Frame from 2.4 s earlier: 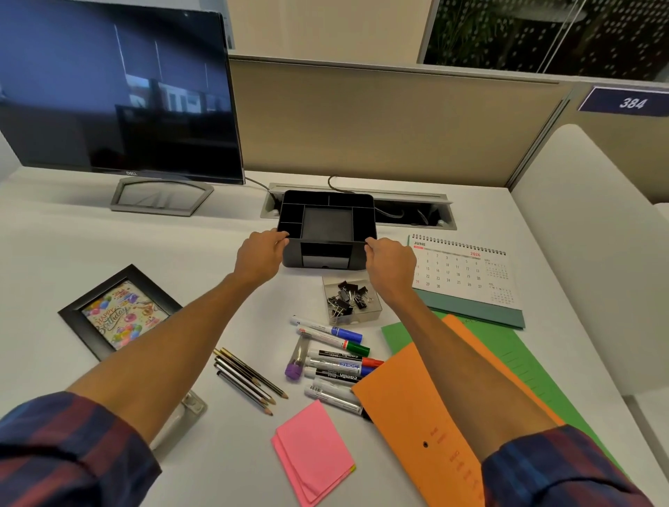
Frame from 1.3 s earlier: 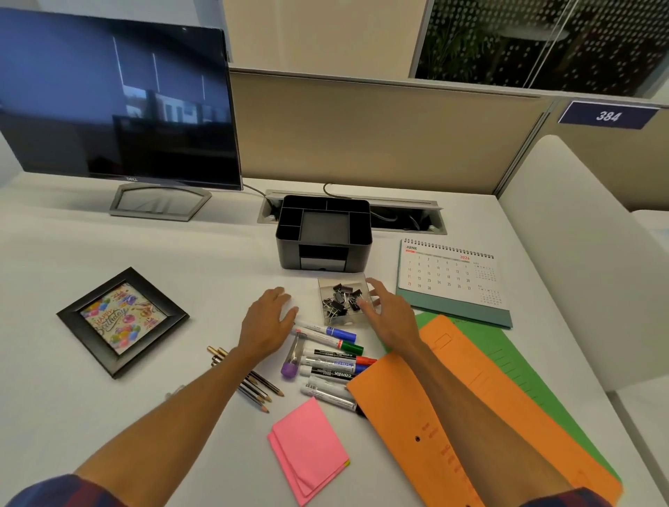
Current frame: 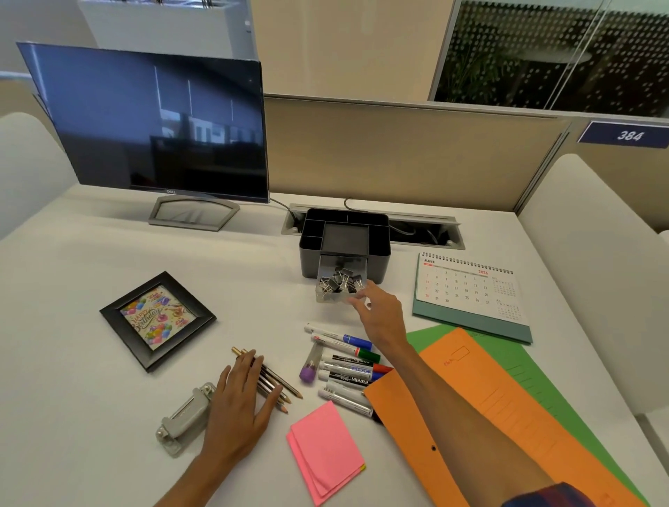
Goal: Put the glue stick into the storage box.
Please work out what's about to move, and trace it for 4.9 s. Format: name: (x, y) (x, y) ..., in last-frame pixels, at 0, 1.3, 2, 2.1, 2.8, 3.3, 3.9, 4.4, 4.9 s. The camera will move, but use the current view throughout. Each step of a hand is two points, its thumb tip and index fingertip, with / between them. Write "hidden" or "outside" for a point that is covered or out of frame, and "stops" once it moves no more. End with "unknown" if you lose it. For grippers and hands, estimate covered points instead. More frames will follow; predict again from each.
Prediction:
small drawer of binder clips: (341, 280) (338, 260) stops
glue stick with purple cap: (310, 364) (310, 364) (310, 364) (310, 364) (306, 374) (307, 351) (321, 254) (316, 233) (306, 250)
left hand: (277, 387)/(262, 363) (267, 404)/(255, 390) (270, 407)/(255, 370) (271, 407)/(255, 370) (271, 406)/(255, 370) (277, 397)/(258, 364) (277, 398)/(261, 358) stops
right hand: (350, 298)/(353, 301) (352, 257)/(363, 253) (352, 297)/(356, 279) (345, 308)/(347, 295) (307, 373)/(301, 365) (302, 356)/(304, 340) (318, 258)/(324, 243) (312, 235)/(320, 224) (313, 270)/(317, 256)

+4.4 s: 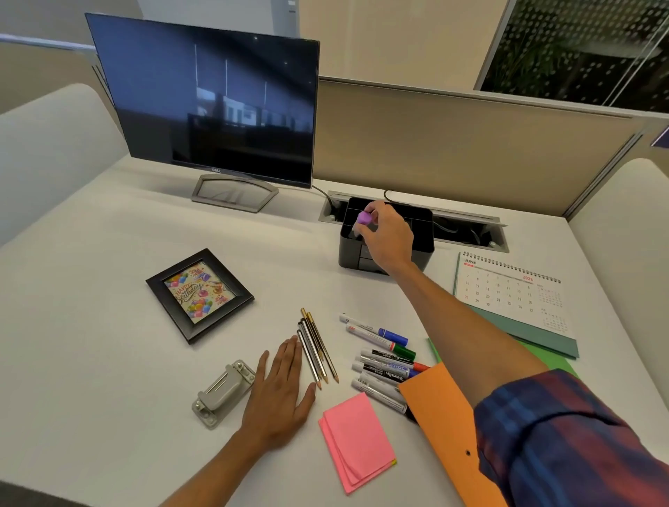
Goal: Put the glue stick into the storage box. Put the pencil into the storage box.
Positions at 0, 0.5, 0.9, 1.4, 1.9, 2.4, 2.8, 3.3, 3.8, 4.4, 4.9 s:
glue stick with purple cap: (362, 223) (350, 239) stops
gold and black pencil: (323, 347) (323, 347) (323, 347) (321, 345) (341, 307) (375, 212) (370, 218) (365, 225) (365, 225) (365, 225) hidden
gold and black pencil: (313, 332) (313, 332) (313, 332) (313, 332) (313, 332) (313, 332) (313, 332) (313, 332) (311, 335) (317, 303) (369, 216)
right hand: (358, 224)/(366, 214) (355, 260)/(359, 246) (328, 325)/(331, 323) (330, 360)/(343, 361) (353, 296)/(353, 298) (385, 207)/(384, 205) (379, 207)/(381, 196) (346, 291)/(342, 287) (315, 336)/(318, 337) (326, 309)/(331, 310) (377, 208)/(375, 206)

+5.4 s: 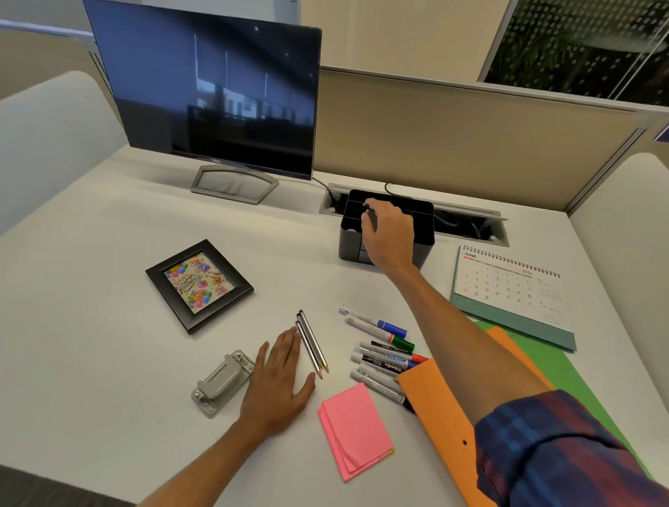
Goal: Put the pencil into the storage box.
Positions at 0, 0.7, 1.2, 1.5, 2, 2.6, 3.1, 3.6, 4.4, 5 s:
silver and black pencil: (315, 341) (315, 341) (315, 338) (315, 336) (356, 248) (365, 204) hidden hidden hidden hidden
silver and black pencil: (310, 342) (310, 342) (310, 342) (310, 342) (310, 342) (310, 342) (310, 342) (310, 342) (319, 323) (375, 206)
right hand: (367, 212)/(369, 200) (310, 324)/(317, 327) (317, 333)/(320, 338) (320, 336)/(324, 339) (351, 247)/(351, 247) (363, 200)/(368, 197) (357, 223)/(356, 219) (315, 320)/(319, 319) (316, 331)/(325, 332) (374, 202)/(372, 206)

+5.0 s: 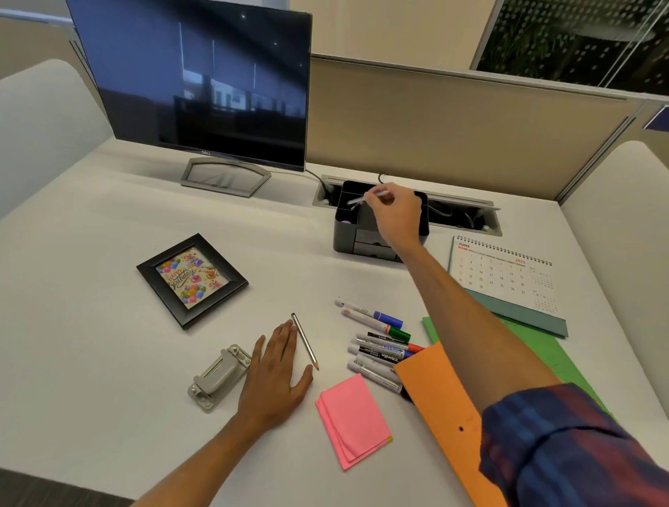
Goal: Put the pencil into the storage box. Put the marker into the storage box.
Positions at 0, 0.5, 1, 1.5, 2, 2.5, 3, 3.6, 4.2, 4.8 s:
silver and black pencil: (305, 341) (305, 341) (305, 341) (304, 339) (313, 294) (361, 194) (364, 195) hidden hidden hidden
white marker with blue cap: (369, 314) (369, 314) (369, 314) (369, 314) (369, 314) (369, 314) (369, 314) (369, 314) (370, 313) (445, 211)
right hand: (368, 193)/(367, 196) (359, 187)/(365, 180) (338, 266)/(336, 266) (303, 342)/(312, 342) (315, 298)/(318, 299) (363, 192)/(357, 192) (363, 190)/(365, 177) (380, 294)/(380, 293) (386, 316)/(390, 317) (455, 211)/(461, 200)

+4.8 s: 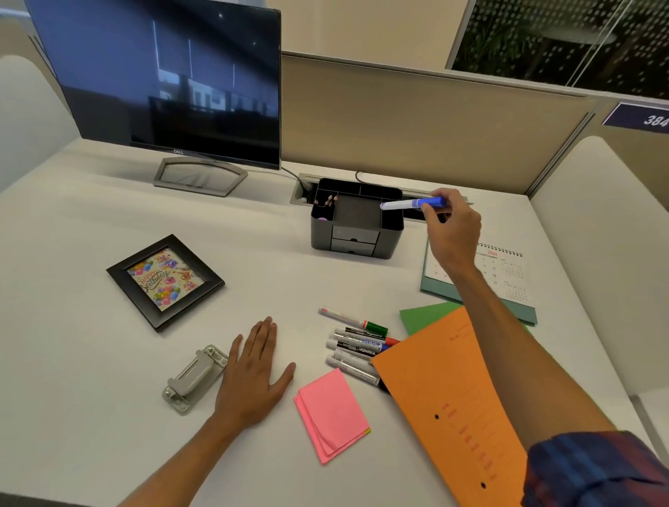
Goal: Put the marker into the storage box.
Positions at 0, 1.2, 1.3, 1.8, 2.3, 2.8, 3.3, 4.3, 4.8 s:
white marker with blue cap: (413, 204) (398, 227) stops
white marker with green cap: (353, 321) (354, 325) (354, 324) (412, 220) (393, 214) stops
black-labeled marker with red cap: (367, 336) (367, 336) (367, 336) (367, 336) (367, 336) (367, 336) (362, 325) (405, 211) (392, 211)
right hand: (426, 205)/(432, 194) (362, 324)/(367, 323) (362, 323)/(367, 323) (412, 216)/(417, 207) (407, 214)/(410, 204) (373, 311)/(373, 308) (370, 326)/(373, 320) (401, 205)/(406, 208) (397, 240)/(398, 234)

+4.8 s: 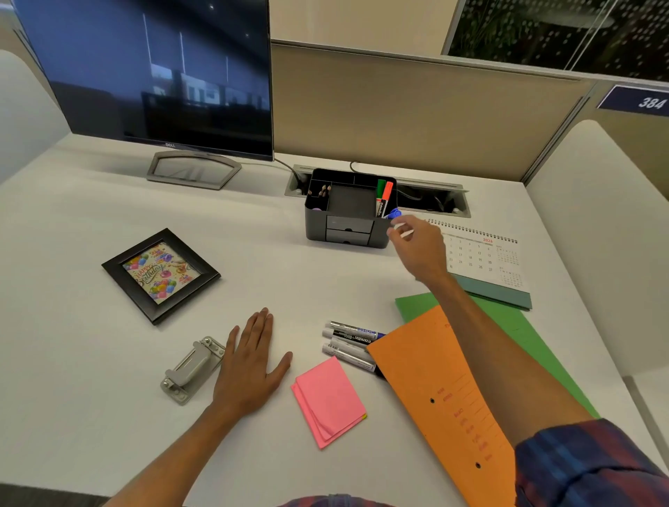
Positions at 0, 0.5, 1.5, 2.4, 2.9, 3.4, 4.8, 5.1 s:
printed marker with dark blue cap: (358, 330) (358, 330) (375, 264) (380, 200) stops
black-labeled marker with red cap: (352, 338) (352, 338) (352, 338) (352, 338) (352, 338) (352, 340) (389, 199) (392, 198)
right hand: (391, 228)/(393, 222) (363, 315)/(365, 313) (380, 265)/(378, 262) (400, 201)/(395, 192) (374, 277)/(375, 267) (366, 342)/(366, 338) (401, 193)/(404, 178) (391, 225)/(389, 221)

